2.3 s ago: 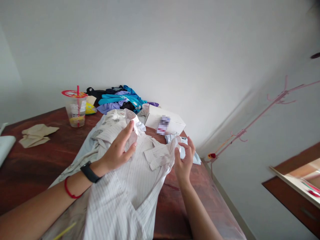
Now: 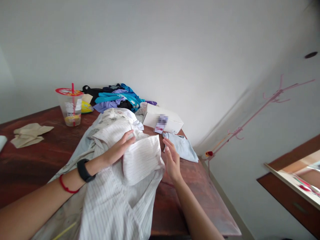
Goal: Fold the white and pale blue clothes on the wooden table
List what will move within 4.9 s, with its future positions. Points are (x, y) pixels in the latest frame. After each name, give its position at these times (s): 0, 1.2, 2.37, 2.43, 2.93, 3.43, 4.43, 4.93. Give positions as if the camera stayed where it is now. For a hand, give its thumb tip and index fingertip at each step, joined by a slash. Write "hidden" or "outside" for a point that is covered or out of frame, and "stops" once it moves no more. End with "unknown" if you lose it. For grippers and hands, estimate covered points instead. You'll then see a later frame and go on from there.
white pinstriped shirt: (125, 187) (130, 190) (127, 184) (127, 184) (128, 186) (133, 194) (132, 194) (126, 196)
left hand: (134, 140)/(137, 131) (147, 169)/(152, 159) unknown
right hand: (166, 149)/(163, 141) (177, 148)/(177, 150) (167, 150)/(163, 151) (164, 150)/(161, 151) unknown

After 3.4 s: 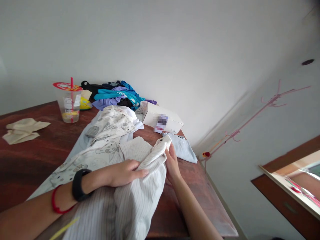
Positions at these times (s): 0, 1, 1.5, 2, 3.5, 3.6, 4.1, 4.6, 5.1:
white pinstriped shirt: (133, 195) (132, 194) (128, 196) (134, 204) (113, 168) (114, 171) (116, 172) (111, 174) (111, 174)
right hand: (164, 146)/(165, 138) (148, 162)/(153, 151) (148, 161)/(149, 155) (160, 161)/(154, 151) (155, 155)/(152, 153) (155, 155)/(152, 153) (156, 154)/(152, 153) (152, 154)/(150, 154) (154, 152)/(152, 153)

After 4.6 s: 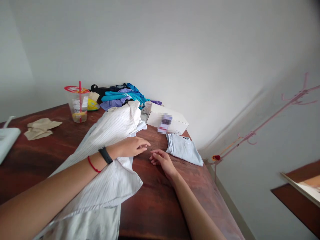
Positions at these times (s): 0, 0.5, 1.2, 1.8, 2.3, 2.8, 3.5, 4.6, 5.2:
pale blue shirt: (184, 149) (184, 149) (185, 148) (175, 153) (151, 160) (152, 161) (151, 160) (153, 167) (157, 159)
left hand: (146, 148)/(152, 146) (144, 147)/(149, 146) (146, 142)/(150, 143) (147, 142)/(149, 142) (144, 145)/(145, 136) (146, 143)/(145, 145) (143, 152)/(146, 142) (141, 151)/(152, 145) (150, 143)/(150, 139)
right hand: (153, 154)/(151, 154) (155, 153)/(154, 153) (170, 153)/(173, 148) (163, 154)/(163, 156) (157, 154)/(151, 166) (160, 151)/(152, 160) (159, 151)/(154, 156) (162, 154)/(165, 157) (178, 143)/(176, 146)

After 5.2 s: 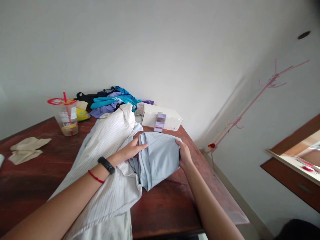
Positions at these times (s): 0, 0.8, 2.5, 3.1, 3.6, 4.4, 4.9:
pale blue shirt: (158, 159) (167, 196) (145, 171) (144, 186) (162, 183) (161, 188) (160, 193)
left hand: (149, 144)/(148, 140) (153, 164)/(153, 158) unknown
right hand: (175, 140)/(174, 143) (158, 153)/(159, 153) (177, 141)/(182, 140) (169, 148)/(169, 147) (179, 142)/(177, 142) (168, 155)/(157, 148) (163, 182)/(146, 174)

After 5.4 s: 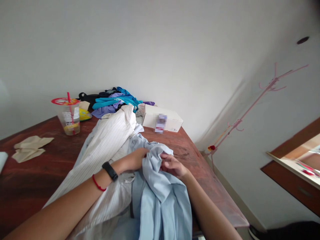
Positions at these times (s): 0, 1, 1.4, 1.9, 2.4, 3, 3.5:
pale blue shirt: (161, 190) (162, 192) (163, 196) (158, 186) (154, 173) (145, 156) (136, 149)
right hand: (166, 166)/(156, 159) (164, 156)/(161, 144) (161, 179)/(154, 170) (162, 185)/(151, 150) (172, 190)/(151, 156) (161, 175)/(158, 144) (142, 185)/(149, 151)

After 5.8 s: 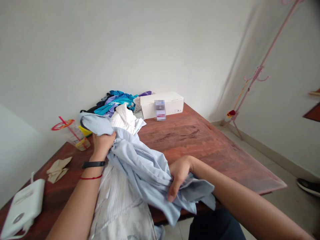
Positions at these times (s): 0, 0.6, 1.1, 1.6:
left hand: (119, 131)/(114, 126) (130, 134)/(131, 129) (132, 138)/(127, 127) (115, 121)/(109, 99)
right hand: (174, 207)/(166, 202) (169, 204)/(162, 200) (169, 203)/(163, 200) (171, 202)/(160, 198)

